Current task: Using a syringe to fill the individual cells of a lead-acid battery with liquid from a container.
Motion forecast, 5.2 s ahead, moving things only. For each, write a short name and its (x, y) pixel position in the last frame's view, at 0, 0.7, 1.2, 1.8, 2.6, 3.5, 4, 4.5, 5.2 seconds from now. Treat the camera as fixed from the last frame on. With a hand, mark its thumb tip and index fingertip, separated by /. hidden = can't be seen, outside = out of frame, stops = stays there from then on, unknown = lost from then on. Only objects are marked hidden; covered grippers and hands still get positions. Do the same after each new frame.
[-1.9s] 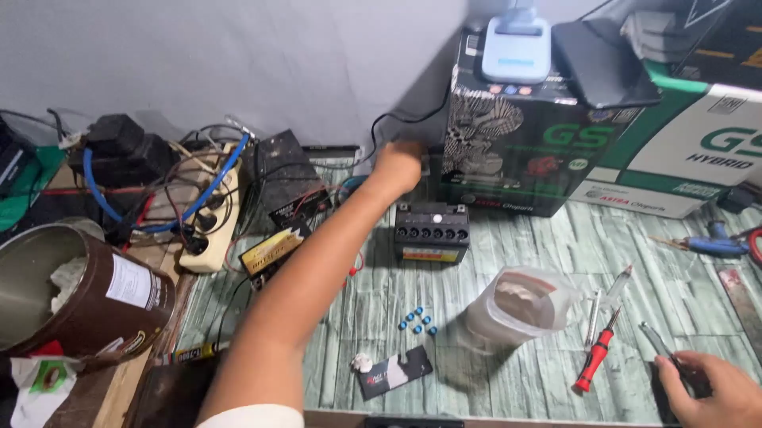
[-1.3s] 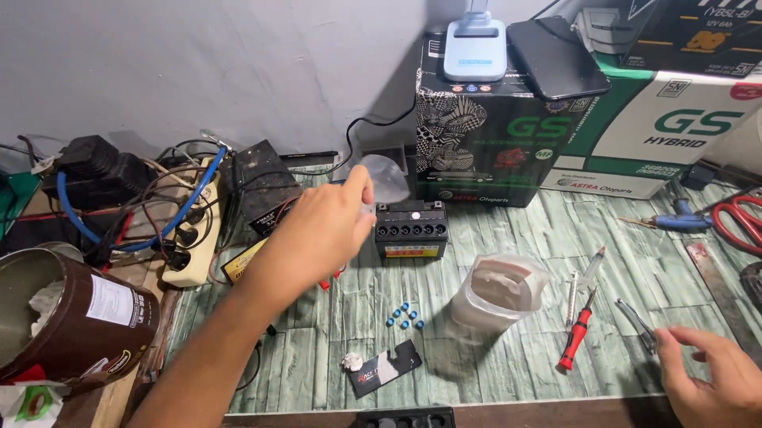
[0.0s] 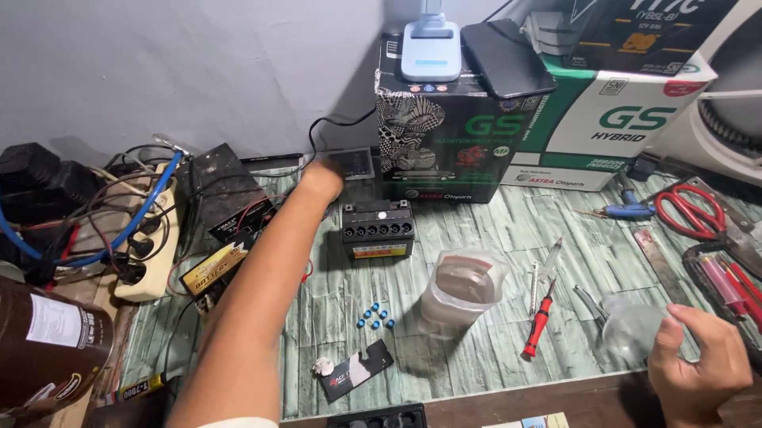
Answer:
clear plastic funnel: (631, 329) (591, 301) stops
clear plastic packet with blue print: (349, 164) (345, 187) (342, 207) stops
left hand: (328, 187)/(332, 183) (386, 211)/(376, 184) (373, 276)/(371, 237) (358, 371)/(366, 342) (320, 421)/(334, 408) outside outside stops
right hand: (674, 317)/(674, 312) (652, 328)/(637, 317) (648, 324)/(636, 313) outside/(476, 386) outside/(425, 427) outside outside/(414, 426) outside outside

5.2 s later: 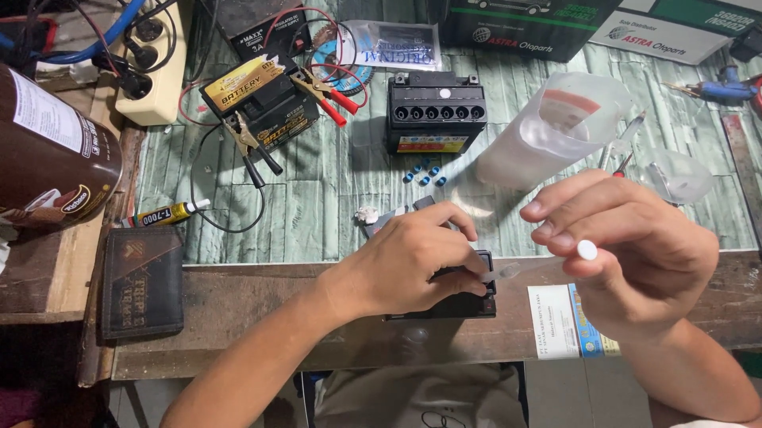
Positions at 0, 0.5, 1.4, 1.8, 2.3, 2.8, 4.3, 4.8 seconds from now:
clear plastic funnel: (676, 176) (676, 176) (676, 176) (676, 176) (679, 180) (531, 48) stops
thin syringe with white plunger: (524, 266) (528, 276) (528, 276) (521, 273) (516, 277) (514, 276) (750, 130) (751, 19)
left hand: (487, 283)/(476, 279) (484, 297)/(473, 276) (481, 281)/(482, 277) (475, 283)/(482, 276) (485, 280)/(486, 280) (487, 284)/(485, 279) (413, 172)/(427, 196) (401, 166)/(417, 188)
right hand: (577, 254)/(558, 247) (495, 287)/(499, 262) (506, 296)/(625, 238) (505, 298)/(623, 246) (670, 212)/(681, 155) (645, 110)/(677, 53) (736, 142)/(734, 131) (733, 8)/outside

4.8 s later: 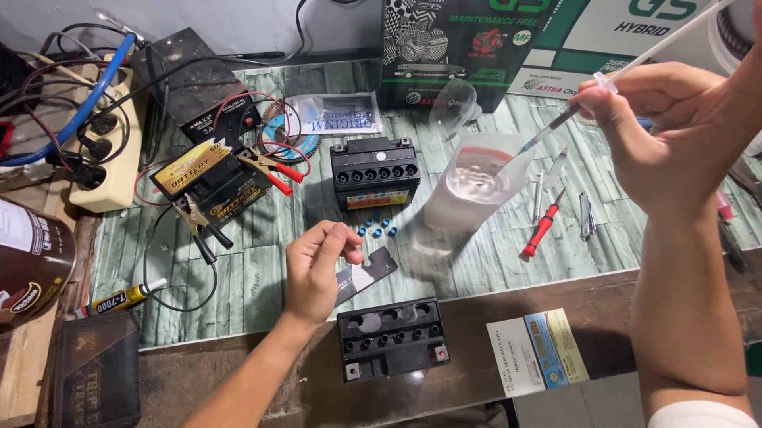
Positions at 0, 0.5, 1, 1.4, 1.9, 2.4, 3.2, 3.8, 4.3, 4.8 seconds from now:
thin syringe with white plunger: (601, 84) (588, 90) (590, 91) (587, 92) (562, 112) (543, 256) (424, 329) (429, 337) (431, 332) (444, 328)
left hand: (342, 229)/(361, 246) (345, 230)/(364, 247) (347, 231)/(366, 248) (348, 231)/(366, 248) (347, 231)/(366, 248) (345, 233)/(364, 252) (418, 331)/(420, 322) (424, 334)/(419, 332) (423, 331)/(417, 327) (425, 334)/(425, 328)
right hand: (588, 75)/outside (575, 75)/(690, 8) (581, 79)/(651, 33) (580, 86)/(630, 50) (567, 88)/(598, 74) (559, 262)/(591, 222) (429, 343)/(435, 333) (429, 355)/(425, 335) (435, 343)/(431, 329) (462, 338)/(458, 318)

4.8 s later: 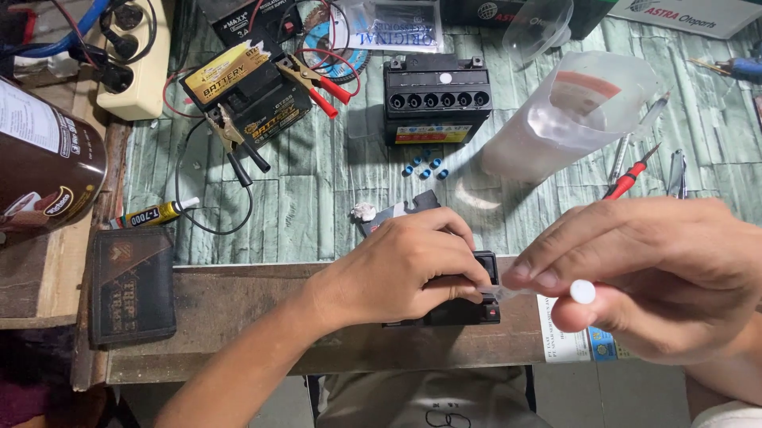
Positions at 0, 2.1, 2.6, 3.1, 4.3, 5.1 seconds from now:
thin syringe with white plunger: (518, 292) (480, 279) (491, 281) (496, 276) (508, 295) (696, 152)
left hand: (486, 293)/(485, 287) (464, 298)/(477, 274) (466, 302)/(474, 282) (466, 306)/(474, 282) (481, 303)/(467, 288) (375, 156)/(390, 165)

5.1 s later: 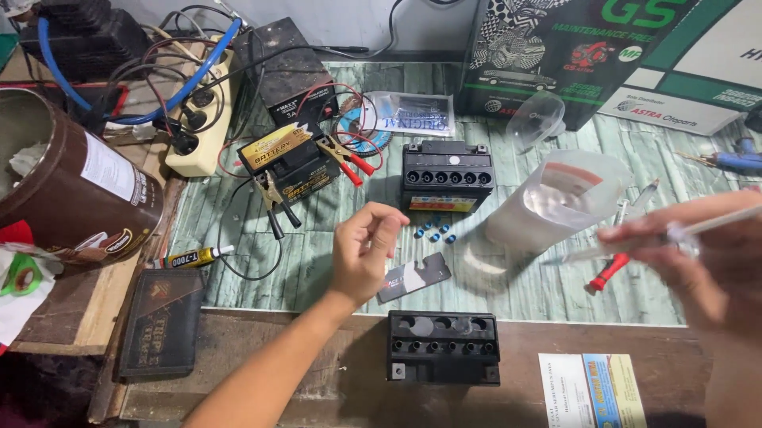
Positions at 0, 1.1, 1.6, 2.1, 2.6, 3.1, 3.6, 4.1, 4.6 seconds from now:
thin syringe with white plunger: (667, 237) (721, 129) (705, 136) (686, 149) (704, 142) (535, 312) (480, 328) (479, 343) (480, 345)
left hand: (395, 221)/(407, 229) (398, 221)/(407, 234) (397, 220)/(407, 234) (397, 218)/(406, 234) (398, 219)/(407, 236) (422, 250)/(421, 263) (465, 353)/(468, 334) (469, 353)/(460, 345) (468, 358)/(461, 353)
right hand: (643, 242)/(638, 226) (711, 121)/outside (695, 134)/outside (692, 142)/(760, 112) (729, 132)/outside (540, 321)/(577, 289) (485, 338)/(502, 319) (499, 356)/(499, 348) (501, 360)/(531, 352)

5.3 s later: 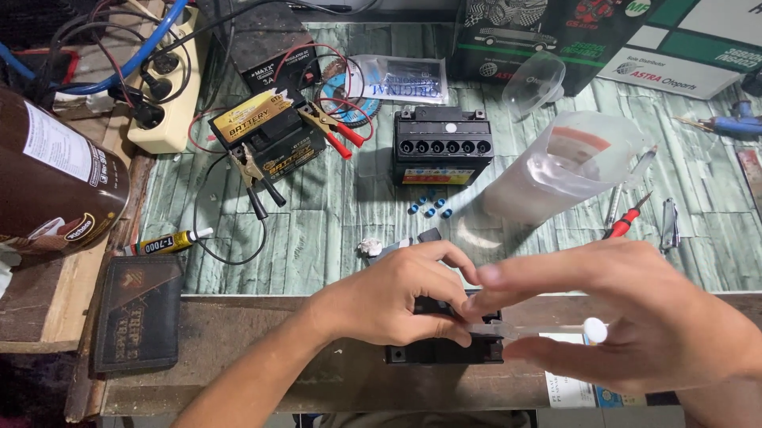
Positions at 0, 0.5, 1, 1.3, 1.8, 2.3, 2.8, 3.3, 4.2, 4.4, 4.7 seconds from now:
thin syringe with white plunger: (512, 329) (504, 324) (516, 323) (509, 316) (508, 326) (513, 315) (542, 259) (711, 96) (726, 67) (735, 64) (733, 68)
left hand: (470, 337)/(466, 329) (472, 347)/(466, 323) (476, 347)/(468, 328) (476, 343)/(465, 325) (479, 342)/(472, 324) (476, 334)/(468, 323) (401, 253)/(430, 241) (365, 198)/(390, 212) (358, 184)/(376, 209) stops
right hand: (513, 353)/(496, 290) (497, 364)/(461, 276) (493, 338)/(456, 294) (492, 336)/(464, 299) (491, 346)/(459, 298) (486, 340)/(450, 300) (507, 292)/(494, 270) (744, 76)/(699, 91) (708, 52)/(706, 71) (714, 51)/(717, 68) (711, 49)/(703, 79)

